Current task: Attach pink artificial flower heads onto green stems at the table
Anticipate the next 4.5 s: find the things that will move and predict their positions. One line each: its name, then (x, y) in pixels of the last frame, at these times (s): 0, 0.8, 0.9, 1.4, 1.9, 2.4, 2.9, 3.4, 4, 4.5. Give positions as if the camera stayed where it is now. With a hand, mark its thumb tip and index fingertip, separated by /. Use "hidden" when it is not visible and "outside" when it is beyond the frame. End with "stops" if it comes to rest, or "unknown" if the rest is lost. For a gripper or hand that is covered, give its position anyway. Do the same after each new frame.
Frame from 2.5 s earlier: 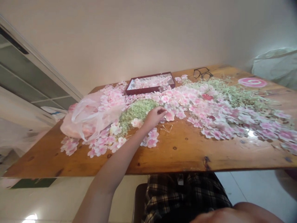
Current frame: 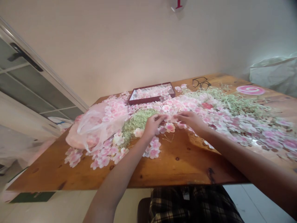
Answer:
pink artificial flower head: (170, 118) (170, 117) (171, 117) (170, 118) (150, 110) (146, 108) (153, 111) (158, 114) (160, 114) (163, 113)
left hand: (166, 116)/(166, 118) (169, 119)/(166, 113) (169, 119)/(167, 115) (169, 119)/(168, 119) (151, 110)/(150, 111) (146, 108)/(146, 108) (152, 111)/(152, 112) (157, 114)/(156, 114) (158, 115)/(157, 115) (163, 115)/(164, 116)
right hand: (175, 116)/(176, 119) (172, 119)/(175, 123) (172, 119)/(176, 123) (173, 117)/(175, 123) (164, 119)/(163, 120) (160, 117)/(160, 118) (163, 114)/(162, 113) (168, 113)/(169, 114) (167, 116)/(167, 115) (167, 114)/(167, 110)

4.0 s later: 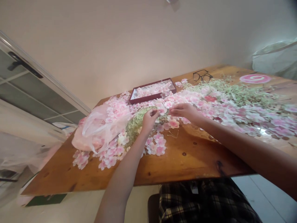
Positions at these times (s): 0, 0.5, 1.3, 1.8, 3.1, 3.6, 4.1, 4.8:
pink artificial flower head: (162, 111) (166, 109) (167, 111) (169, 112) (179, 112) (180, 112) stops
left hand: (161, 111)/(160, 112) (166, 112)/(167, 112) (167, 113)/(166, 113) (168, 113)/(169, 114) (177, 114)/(178, 116) (178, 116)/(180, 117) (178, 117)/(181, 117) (181, 119)/(181, 118)
right hand: (171, 111)/(170, 111) (170, 109)/(170, 106) (171, 111)/(170, 107) (168, 115)/(170, 116) (184, 112)/(184, 117) (183, 114)/(182, 116) (182, 115)/(181, 117) (183, 115)/(183, 119)

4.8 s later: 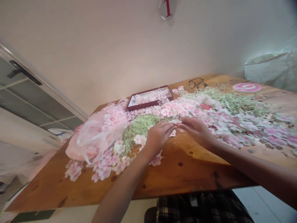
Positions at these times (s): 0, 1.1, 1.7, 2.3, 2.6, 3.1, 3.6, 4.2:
pink artificial flower head: (177, 122) (177, 122) (177, 123) (186, 146) (182, 146) stops
left hand: (176, 129)/(177, 127) (175, 126)/(174, 125) (176, 125)/(175, 126) (184, 146)/(180, 148) (172, 129)/(167, 127) (166, 124)/(165, 122) (169, 124)/(167, 125) (174, 129)/(176, 128)
right hand: (178, 125)/(179, 128) (178, 123)/(179, 130) (178, 123)/(179, 131) (189, 109)/(186, 114) (187, 112)/(184, 116) (172, 125)/(173, 124) (173, 124)/(179, 127) (176, 122)/(176, 124)

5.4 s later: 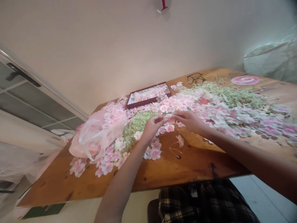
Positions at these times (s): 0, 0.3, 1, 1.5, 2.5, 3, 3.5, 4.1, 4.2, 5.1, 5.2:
pink artificial flower head: (180, 141) (180, 141) (180, 141) (180, 141) (180, 141) (180, 141) (180, 141) (180, 141) (180, 141) (166, 113) (166, 114)
pink artificial flower head: (169, 117) (169, 118) (145, 113) (146, 115) (159, 115) (162, 116) (164, 116) (165, 115) (168, 113) hidden hidden
left hand: (168, 120)/(168, 120) (168, 120)/(168, 120) (145, 113)/(145, 116) (148, 114)/(148, 116) (160, 116)/(162, 118) (159, 114)/(162, 115) (165, 118)/(165, 118) (164, 118)/(164, 119) (167, 125)/(167, 125) (163, 117)/(164, 118) (163, 117)/(164, 118)
right hand: (173, 117)/(176, 123) (172, 116)/(178, 123) (162, 124)/(161, 125) (158, 117)/(158, 118) (164, 115)/(164, 116) (165, 115)/(165, 118) (166, 116)/(164, 116) (168, 117)/(170, 120) (169, 115)/(170, 116) stops

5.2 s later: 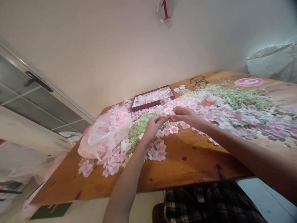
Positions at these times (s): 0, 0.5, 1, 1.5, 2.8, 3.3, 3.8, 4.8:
pink artificial flower head: (171, 115) (171, 116) (171, 116) (184, 145) stops
pink artificial flower head: (174, 129) (174, 129) (174, 129) hidden (170, 124) (170, 125) (168, 124) (170, 127)
left hand: (168, 118)/(169, 120) (168, 119)/(168, 121) (168, 119)/(169, 121) (183, 140)/(183, 141) (167, 122)/(167, 121) (170, 123)/(166, 122) (167, 121)/(167, 123) (167, 122)/(168, 125)
right hand: (172, 116)/(173, 117) (172, 119)/(171, 119) (171, 118)/(171, 120) (176, 127)/(177, 127) (175, 116)/(175, 118) (176, 117)/(176, 118) (172, 122)/(172, 123) (172, 125)/(171, 127)

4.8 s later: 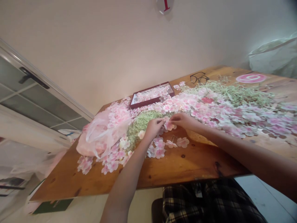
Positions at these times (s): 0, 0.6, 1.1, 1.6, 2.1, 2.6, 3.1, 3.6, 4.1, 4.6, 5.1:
pink artificial flower head: hidden (162, 114) (166, 115) (166, 115) (167, 115) (157, 112) (156, 114) (158, 114) (162, 115) (165, 115) (166, 115)
left hand: (166, 119)/(167, 123) (162, 116)/(164, 117) (167, 118)/(164, 109) (165, 117)/(165, 117) (166, 117)/(165, 117) (156, 115)/(155, 116) (154, 115)/(154, 116) (156, 115)/(156, 116) (161, 116)/(161, 116) (165, 116)/(165, 117) (165, 116)/(166, 116)
right hand: (171, 123)/(170, 124) (173, 114)/(175, 117) (170, 113)/(169, 118) (169, 115)/(172, 119) (169, 115)/(172, 119) (167, 122)/(164, 122) (166, 121)/(165, 122) (165, 115)/(164, 115) (168, 115)/(165, 115) (168, 117)/(168, 113) (168, 116)/(168, 112)

